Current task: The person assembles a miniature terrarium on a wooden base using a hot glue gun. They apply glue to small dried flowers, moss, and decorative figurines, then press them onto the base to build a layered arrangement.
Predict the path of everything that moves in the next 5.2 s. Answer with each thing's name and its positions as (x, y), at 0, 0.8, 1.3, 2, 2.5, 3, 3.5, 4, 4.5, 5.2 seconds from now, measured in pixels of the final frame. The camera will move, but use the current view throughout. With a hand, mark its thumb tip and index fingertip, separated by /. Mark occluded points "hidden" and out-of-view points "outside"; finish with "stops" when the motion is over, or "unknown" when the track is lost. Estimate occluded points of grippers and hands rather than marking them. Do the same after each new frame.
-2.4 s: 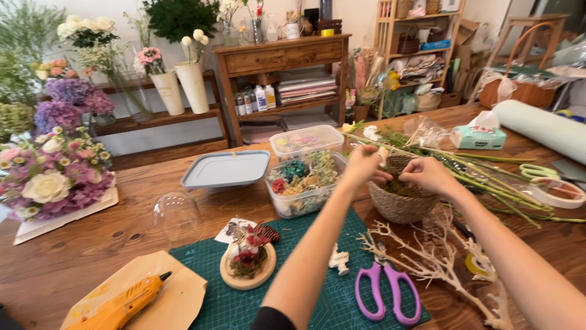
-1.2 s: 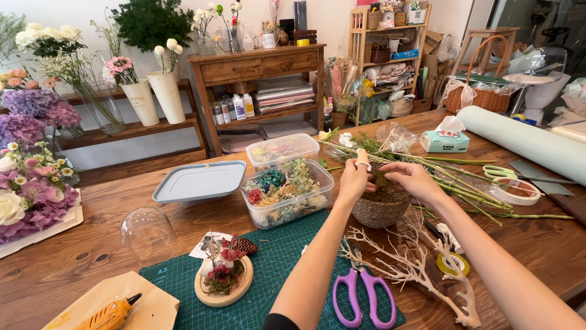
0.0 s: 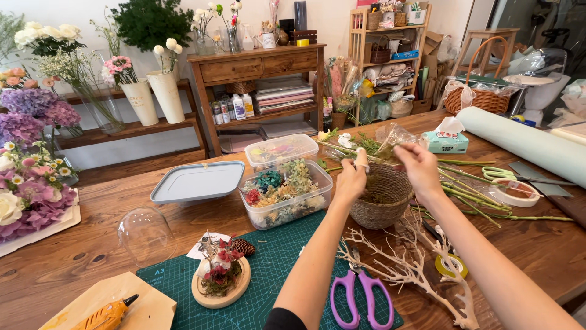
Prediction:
small clump of green moss: (385, 154) (378, 155) (333, 169) (186, 244) (204, 248) (208, 251) (207, 248) (203, 251) (211, 243) (210, 244)
left hand: (362, 152)/(353, 163) (352, 145)/(351, 157) (301, 147)/(310, 152) (124, 234)/(156, 231) (155, 236)/(178, 235) (180, 236)/(195, 239) (185, 233)/(198, 238) (177, 241)/(192, 241) (187, 228)/(192, 229) (168, 227)/(180, 231)
right hand: (396, 148)/(396, 145) (388, 154)/(389, 151) (340, 167)/(343, 163) (188, 236)/(188, 225) (191, 238)/(194, 230) (216, 216)/(218, 213) (267, 239)/(265, 240) (261, 239)/(260, 242) (259, 242)/(255, 246) (264, 243)/(259, 247)

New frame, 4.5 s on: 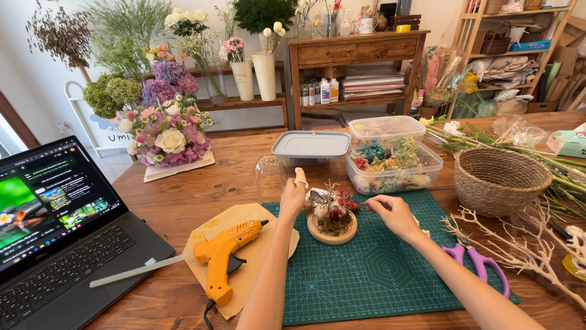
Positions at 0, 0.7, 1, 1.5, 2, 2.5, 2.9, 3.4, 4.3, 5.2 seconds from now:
small clump of green moss: (318, 198) (319, 197) (321, 199) (322, 200) (316, 197) (304, 181) (312, 167) (326, 176) (334, 194) (372, 223)
left hand: (302, 181)/(303, 184) (290, 176)/(295, 182) (299, 179)/(308, 181) (292, 180)/(302, 184) (282, 179)/(291, 180) (268, 168)/(279, 169) (267, 155)/(284, 158) (290, 176)/(298, 179) (312, 181)/(312, 187) (317, 179)/(316, 188)
right hand: (369, 201)/(363, 205) (373, 203)/(366, 207) (369, 205)/(362, 208) (371, 202)/(364, 206) (335, 184)/(331, 181) (342, 171)/(338, 169) (313, 170)/(311, 167) (326, 175)/(321, 170) (342, 190)/(333, 189) (376, 232)/(364, 223)

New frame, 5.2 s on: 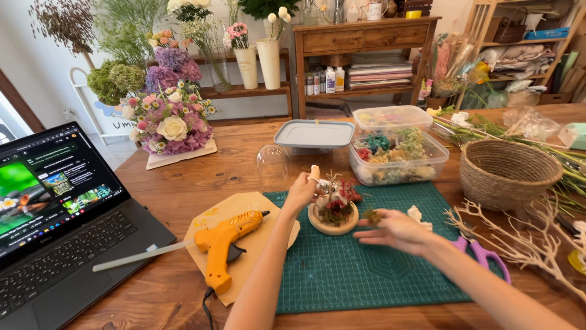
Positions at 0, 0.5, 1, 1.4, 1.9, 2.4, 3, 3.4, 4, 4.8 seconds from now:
small clump of green moss: (372, 217) (378, 203) (389, 209) (374, 201) (316, 214) (254, 212) (349, 234) (343, 242) (350, 240) (353, 224)
left hand: (317, 171)/(317, 180) (312, 182)/(312, 192) (304, 181)/(307, 190) (301, 183)/(302, 183) (249, 177)/(251, 175) (217, 168)/(232, 176) (303, 176)/(309, 183) (303, 186)/(302, 196) (304, 181)/(301, 190) (292, 183)/(292, 184)
right hand: (375, 226)/(363, 216) (377, 212)/(373, 200) (391, 212)/(390, 203) (378, 204)/(376, 195) (321, 219)/(315, 205) (256, 218)/(250, 209) (349, 235)/(345, 226) (346, 243)/(340, 235) (351, 240)/(347, 235) (353, 228)/(349, 224)

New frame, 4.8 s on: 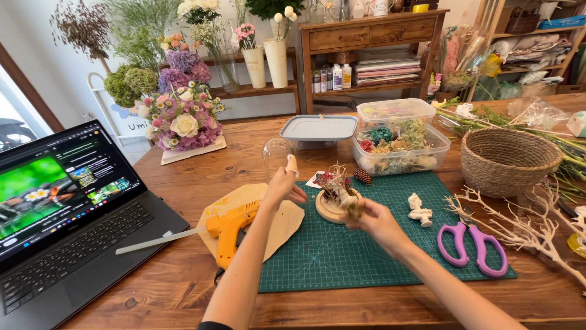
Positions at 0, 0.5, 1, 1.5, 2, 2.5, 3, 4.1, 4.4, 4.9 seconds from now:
small clump of green moss: (352, 210) (346, 200) (368, 189) (364, 190) (359, 199) (333, 214) (284, 219) (263, 200) (262, 200) (279, 207)
orange hot glue gun: (231, 223) (231, 223) (231, 223) (231, 223) (231, 223) (232, 219) (234, 220) (229, 208) (228, 211) (229, 200)
left hand: (295, 173)/(295, 175) (317, 155)/(331, 168) (325, 159)/(340, 176) (318, 163)/(334, 176) (260, 173)/(267, 176) (223, 220)/(211, 223) (229, 214)/(215, 226) (253, 191)/(251, 205) (256, 188)/(250, 206) (240, 191)/(253, 199)
right hand: (351, 213)/(348, 210) (345, 208)/(344, 201) (366, 195)/(367, 190) (364, 197)/(361, 188) (361, 201)/(359, 195) (335, 213)/(332, 205) (287, 220)/(279, 211) (261, 203)/(263, 197) (259, 203)/(261, 197) (277, 209)/(278, 204)

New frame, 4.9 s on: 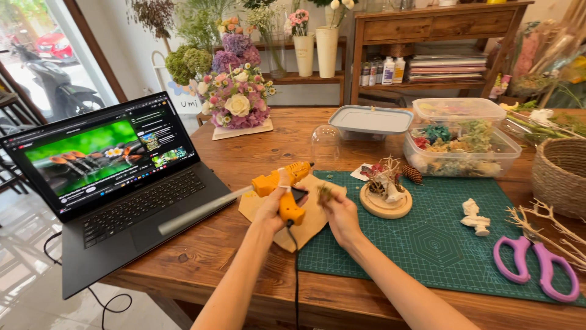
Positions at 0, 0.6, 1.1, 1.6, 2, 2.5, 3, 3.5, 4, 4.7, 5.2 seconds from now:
small clump of green moss: (324, 195) (327, 238) (322, 239) (320, 238) (319, 240) (324, 239) (367, 222) (399, 206) (400, 209) (397, 204) (380, 201)
orange hot glue gun: (282, 181) (331, 183) (336, 184) (329, 182) (330, 183) (319, 179) (279, 185) (277, 189) (286, 192) (284, 199) (284, 199)
left hand: (288, 175)/(298, 184) (339, 181)/(331, 195) (345, 184)/(338, 198) (340, 178)/(333, 195) (341, 182)/(332, 199) (328, 178)/(326, 192) (276, 176)/(288, 186) (272, 178)/(280, 190) (279, 164)/(280, 189) (363, 180)/(368, 188) (352, 182)/(364, 191)
right hand: (322, 197)/(323, 192) (331, 236)/(323, 231) (327, 238)/(318, 234) (325, 236)/(316, 232) (325, 237)/(316, 233) (329, 237)/(320, 234) (367, 225)/(357, 218) (399, 208)/(398, 200) (400, 209)/(399, 201) (401, 205)/(402, 199) (382, 204)/(385, 204)

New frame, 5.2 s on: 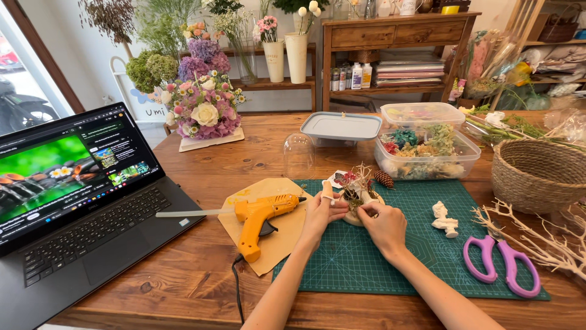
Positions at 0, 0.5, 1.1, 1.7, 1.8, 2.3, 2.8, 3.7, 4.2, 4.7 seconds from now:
left hand: (327, 189)/(340, 197) (334, 188)/(343, 192) (330, 191)/(340, 194) (332, 192)/(339, 194) (336, 194)/(344, 196) (338, 195)/(345, 197) (312, 181)/(318, 181) (245, 207)/(226, 219) (244, 204)/(234, 219) (243, 201)/(225, 220)
right hand: (358, 209)/(360, 209) (358, 212)/(357, 206) (360, 211)/(352, 208) (369, 207)/(364, 198) (368, 210)/(364, 197) (369, 193)/(369, 190) (367, 196)/(366, 191) (316, 225)/(321, 224) (309, 223)/(293, 215) (308, 224)/(283, 215)

